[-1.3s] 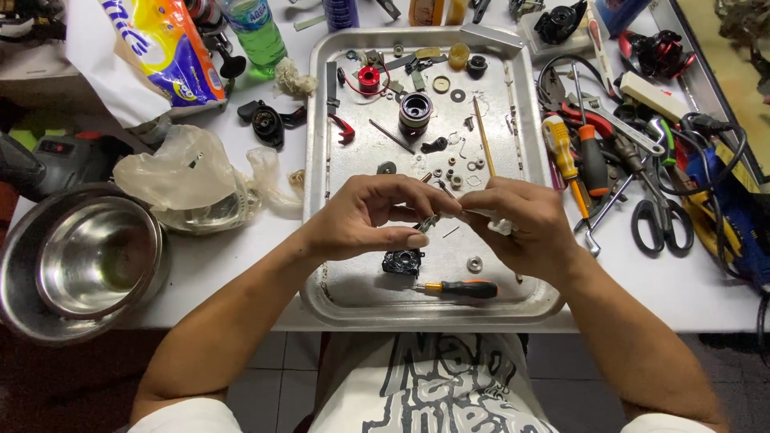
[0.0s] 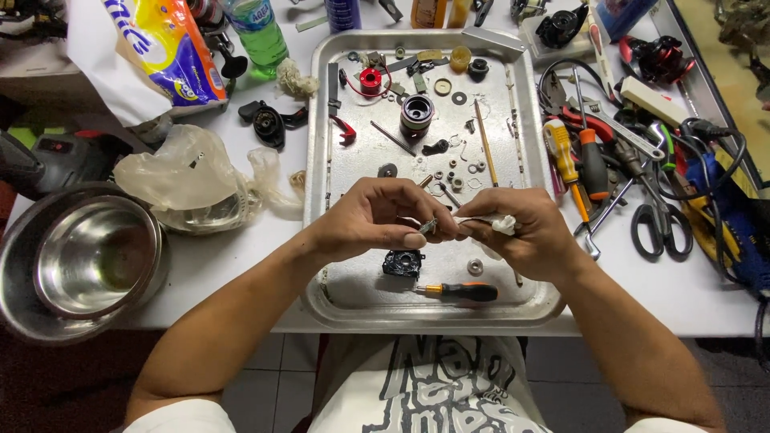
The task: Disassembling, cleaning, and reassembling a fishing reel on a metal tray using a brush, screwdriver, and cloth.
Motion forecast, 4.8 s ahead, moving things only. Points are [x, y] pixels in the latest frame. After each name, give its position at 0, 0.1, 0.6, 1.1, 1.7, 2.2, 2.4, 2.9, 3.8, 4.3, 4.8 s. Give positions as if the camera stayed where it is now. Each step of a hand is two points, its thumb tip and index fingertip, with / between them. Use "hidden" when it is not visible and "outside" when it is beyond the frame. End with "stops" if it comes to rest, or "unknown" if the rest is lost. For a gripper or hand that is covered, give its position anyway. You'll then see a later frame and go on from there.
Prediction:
small metal reel part: [428, 226] [427, 225] [427, 231] [430, 232] [432, 235] [442, 218] [444, 216] [445, 242] [434, 232] [438, 236] [441, 242]
crumpled white tissue wad: [503, 224] [501, 222] [502, 220] [501, 224] [497, 223] [521, 228] [509, 232] [488, 206] [461, 251] [588, 161] [606, 158]
left hand: [425, 242]/[433, 224] [426, 242]/[434, 224] [425, 245]/[434, 228] [429, 249]/[436, 231] [431, 254]/[440, 236] [442, 233]/[443, 207] [445, 228]/[445, 205] [446, 259]/[448, 232] [429, 248]/[437, 231] [435, 250]/[437, 233] [440, 257]/[439, 241]
right hand: [461, 222]/[454, 218] [464, 222]/[454, 220] [464, 224]/[458, 232] [458, 228]/[450, 220] [457, 226]/[452, 228] [474, 218]/[479, 212] [464, 222]/[468, 219] [470, 214]/[469, 209] [465, 237]/[454, 214] [582, 161]/[597, 150] [461, 196]/[483, 231]

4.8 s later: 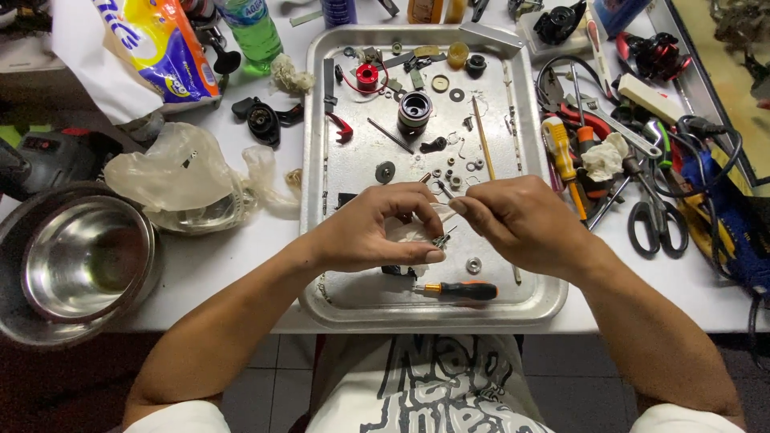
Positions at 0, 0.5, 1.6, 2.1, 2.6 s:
right hand: [461, 195]/[482, 231] [460, 217]/[461, 229] [452, 221]/[452, 232] [455, 216]/[454, 233] [459, 227]/[460, 226]

